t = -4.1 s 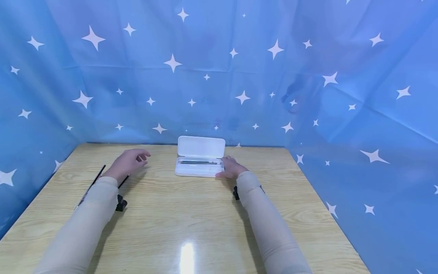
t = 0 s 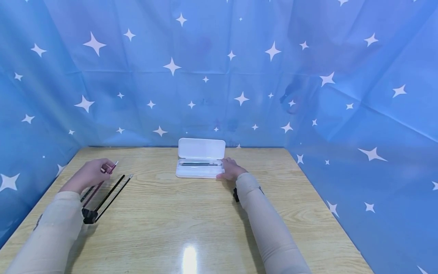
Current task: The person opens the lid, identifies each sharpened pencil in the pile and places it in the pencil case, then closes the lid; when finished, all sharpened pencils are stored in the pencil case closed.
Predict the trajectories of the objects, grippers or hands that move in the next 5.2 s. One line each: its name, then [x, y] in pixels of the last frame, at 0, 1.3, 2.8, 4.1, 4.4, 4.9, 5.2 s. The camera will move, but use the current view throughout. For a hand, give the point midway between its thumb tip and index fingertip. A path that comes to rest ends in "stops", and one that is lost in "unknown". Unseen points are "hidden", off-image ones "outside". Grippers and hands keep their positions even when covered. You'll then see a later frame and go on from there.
red pencil: [101, 184] [108, 173] [114, 159] [130, 156] [135, 155] [146, 154] [151, 152]
left hand: [116, 173] [120, 161] [119, 149] [135, 146] [140, 145] [152, 143] [156, 143]

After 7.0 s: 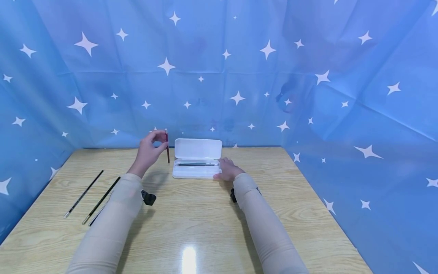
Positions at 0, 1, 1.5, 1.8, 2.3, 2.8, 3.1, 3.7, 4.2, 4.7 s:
red pencil: [168, 148] [174, 149] [177, 151] [181, 152] [192, 155] [200, 160] [196, 166] stops
left hand: [172, 138] [179, 141] [184, 143] [191, 145] [203, 152] [210, 160] [210, 161] [202, 152] [187, 142] [185, 145]

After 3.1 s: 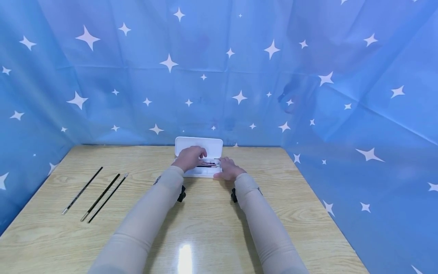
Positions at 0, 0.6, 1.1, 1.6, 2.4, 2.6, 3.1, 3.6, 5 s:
white hinged pencil case: [198, 158] [198, 158] [198, 158] [198, 158] [197, 159] [197, 161] [197, 165] stops
left hand: [210, 160] [203, 151] [188, 140] [186, 143] [185, 145] [184, 147] [185, 154] [185, 160] [184, 165]
right hand: [221, 166] [221, 166] [221, 166] [222, 166] [223, 148] [224, 147] [225, 155] [221, 162] [219, 166]

